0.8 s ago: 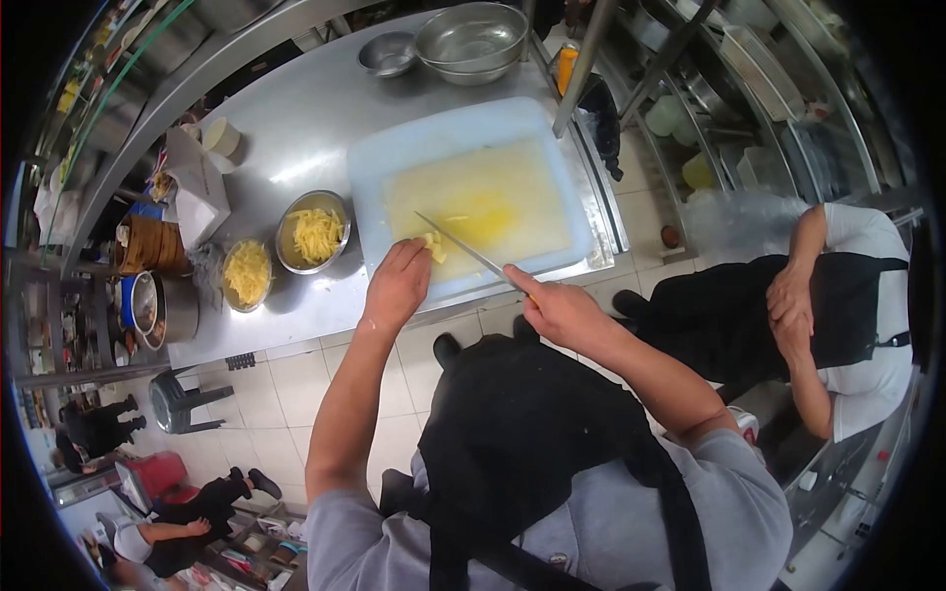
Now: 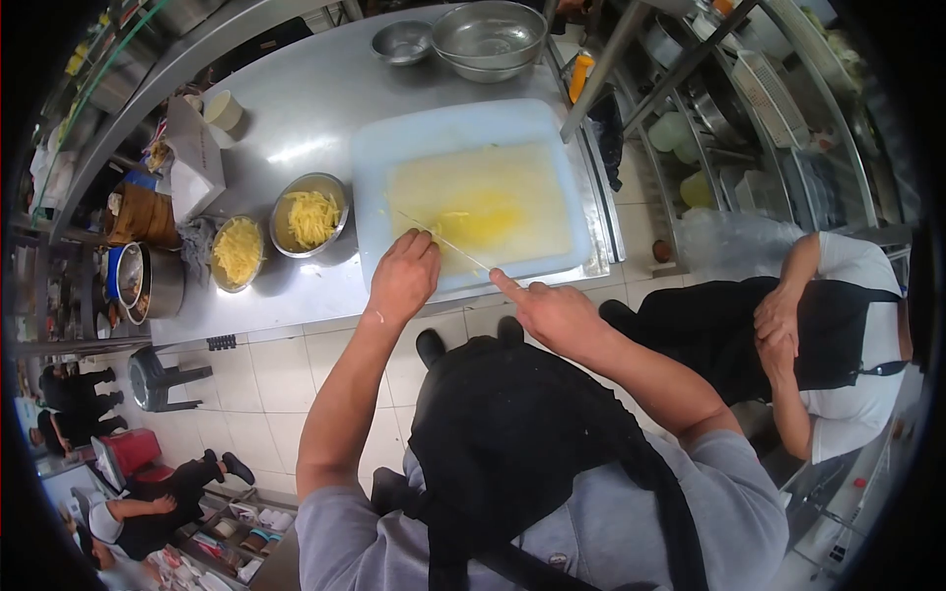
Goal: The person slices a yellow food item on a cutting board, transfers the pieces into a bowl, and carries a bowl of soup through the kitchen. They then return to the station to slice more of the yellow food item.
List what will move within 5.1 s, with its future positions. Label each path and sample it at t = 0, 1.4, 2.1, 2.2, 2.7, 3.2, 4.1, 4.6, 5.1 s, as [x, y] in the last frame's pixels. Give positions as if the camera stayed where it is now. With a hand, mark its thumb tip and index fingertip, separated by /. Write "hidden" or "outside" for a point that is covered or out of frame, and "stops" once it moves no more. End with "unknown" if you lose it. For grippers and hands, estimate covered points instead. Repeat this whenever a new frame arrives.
long kitchen knife: [463, 254] [451, 254] [445, 252] [445, 252] [442, 249] [440, 252] [476, 254] [474, 231] [464, 240]
left hand: [433, 258]/[431, 253] [420, 264]/[429, 246] [419, 262]/[427, 248] [419, 262]/[426, 247] [417, 261]/[424, 249] [417, 259]/[423, 247] [427, 244]/[441, 224] stops
right hand: [527, 312]/[499, 272] [511, 306]/[483, 268] [503, 306]/[477, 268] [502, 303]/[474, 267] [502, 304]/[476, 264] [500, 301]/[473, 266] [526, 295]/[491, 264] [525, 289]/[502, 249] [516, 296]/[493, 256]

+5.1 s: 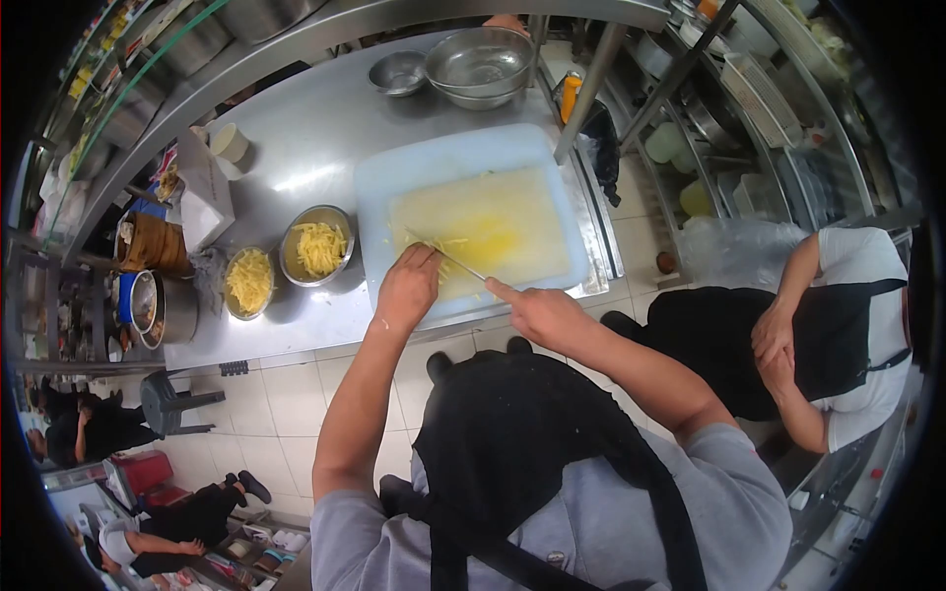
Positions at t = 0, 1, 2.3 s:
long kitchen knife: [464, 266] [460, 274] [450, 280]
left hand: [431, 268]/[440, 255] [434, 274]/[434, 265] [423, 279]/[424, 271]
right hand: [516, 317]/[493, 280] [514, 325]/[490, 289] [501, 335]/[479, 295]

